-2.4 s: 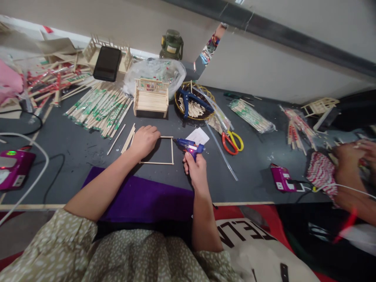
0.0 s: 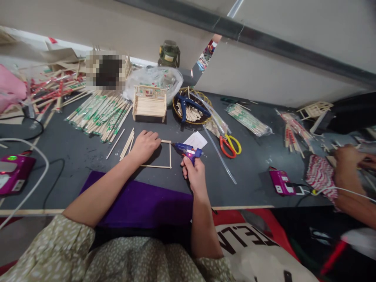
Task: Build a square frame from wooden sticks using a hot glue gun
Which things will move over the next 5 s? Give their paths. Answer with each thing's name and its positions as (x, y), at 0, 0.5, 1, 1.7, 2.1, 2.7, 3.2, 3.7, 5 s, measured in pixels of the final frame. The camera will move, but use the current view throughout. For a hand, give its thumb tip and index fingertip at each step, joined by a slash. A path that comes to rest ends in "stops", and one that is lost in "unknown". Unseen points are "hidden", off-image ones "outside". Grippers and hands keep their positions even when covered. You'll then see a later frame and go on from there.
blue hot glue gun: (189, 151) (192, 151) (207, 150) (204, 149) (205, 148) (205, 148) (205, 148) (205, 148) (201, 145)
square wooden stick frame: (156, 154) (156, 154) (156, 154) (156, 154) (155, 154) (166, 153) (158, 149) (160, 144) (159, 142)
left hand: (157, 141)/(155, 146) (157, 141)/(155, 146) (156, 140)/(156, 145) (157, 140)/(156, 143) (146, 133)/(151, 133) (146, 136)/(148, 136) (150, 154)/(154, 155) (157, 154)/(159, 156) (162, 153)/(161, 155)
right hand: (184, 156)/(184, 162) (188, 155)/(185, 158) (208, 153)/(206, 151) (201, 158)/(208, 151) (171, 155)/(173, 156) (165, 137)/(164, 139) (150, 134)/(150, 136) (167, 125)/(158, 125) (195, 154)/(199, 151)

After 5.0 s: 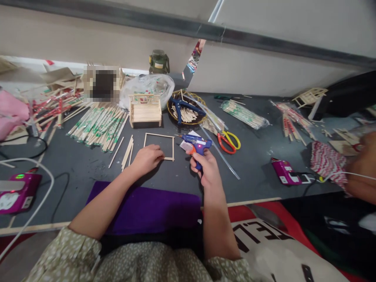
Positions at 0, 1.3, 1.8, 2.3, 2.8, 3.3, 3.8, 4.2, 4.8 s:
blue hot glue gun: (199, 145) (197, 164) stops
right hand: (194, 154)/(197, 151) (194, 169)/(192, 172) stops

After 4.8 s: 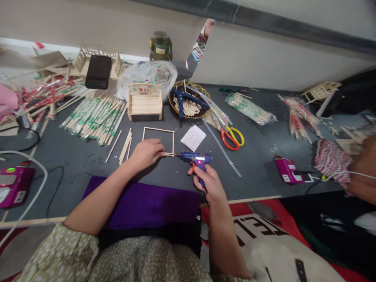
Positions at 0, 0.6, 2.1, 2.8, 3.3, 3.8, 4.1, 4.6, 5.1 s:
blue hot glue gun: (197, 160) (197, 160) (208, 146) (206, 148) stops
square wooden stick frame: (159, 142) (159, 142) (159, 142) (154, 144) (157, 148) (158, 149) stops
left hand: (163, 152)/(161, 154) (164, 153)/(160, 155) (163, 153)/(160, 156) (146, 151)/(153, 153) (130, 135)/(134, 135) (130, 133)/(133, 132) (139, 142)/(141, 142) (139, 143)/(142, 146) (146, 140)/(149, 136)
right hand: (194, 166)/(193, 170) (194, 166)/(193, 168) (203, 156)/(205, 149) (164, 139)/(159, 140) (167, 153)/(163, 154) (153, 160)/(154, 159) (167, 137)/(164, 139) (159, 134)/(156, 136) (181, 139)/(176, 140)

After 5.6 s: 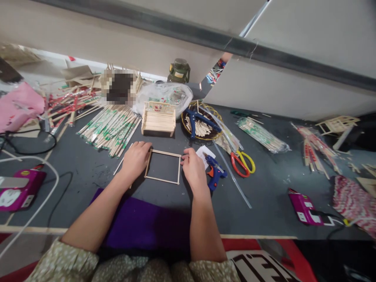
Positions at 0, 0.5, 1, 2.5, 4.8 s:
left hand: (148, 151)/(151, 148) (147, 152)/(151, 145) (148, 151)/(152, 146) (153, 154)/(158, 151) (126, 155)/(126, 157)

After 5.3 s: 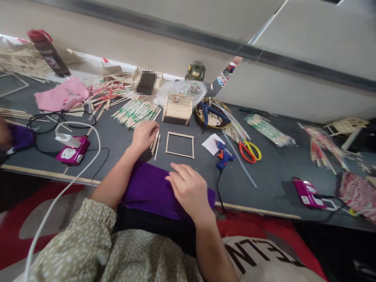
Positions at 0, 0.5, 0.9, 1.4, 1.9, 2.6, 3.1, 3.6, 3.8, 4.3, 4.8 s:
thin wooden stick: hidden (162, 140) (162, 140) (162, 140) (164, 139) (185, 129) (185, 124) stops
left hand: (157, 131)/(158, 132) (178, 163)/(179, 162) (123, 186)/(119, 202) (145, 142)/(146, 141) (152, 140)/(148, 135) (165, 129)/(166, 131) (167, 135)/(167, 138) (167, 134)/(166, 138) (167, 134)/(166, 138) (167, 133)/(167, 135) (166, 134)/(167, 134)
right hand: (170, 177)/(166, 176) (158, 171)/(155, 165) (197, 163)/(193, 178) (155, 156)/(159, 157) (164, 158)/(161, 160) (195, 139)/(191, 140) (194, 140)/(191, 140) (193, 143)/(192, 144) stops

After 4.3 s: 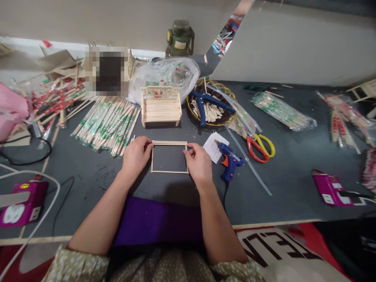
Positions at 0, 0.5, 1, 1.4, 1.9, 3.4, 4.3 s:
square wooden stick frame: (170, 157) (170, 157) (170, 157) (170, 157) (170, 157) (167, 165) (165, 168)
thin wooden stick: (169, 144) (169, 145) (169, 147) (169, 146) (168, 145) (167, 153) (169, 155)
left hand: (151, 144)/(152, 146) (150, 145)/(152, 144) (148, 144)/(151, 145) (150, 147)/(150, 148) (150, 145)/(150, 149) (164, 150)/(164, 146) (165, 153)/(169, 150)
right hand: (186, 150)/(185, 147) (185, 151)/(185, 147) (185, 151)/(185, 147) (185, 148)/(185, 146) (186, 149)/(184, 147) (182, 151)/(180, 152) (195, 141)/(190, 148)

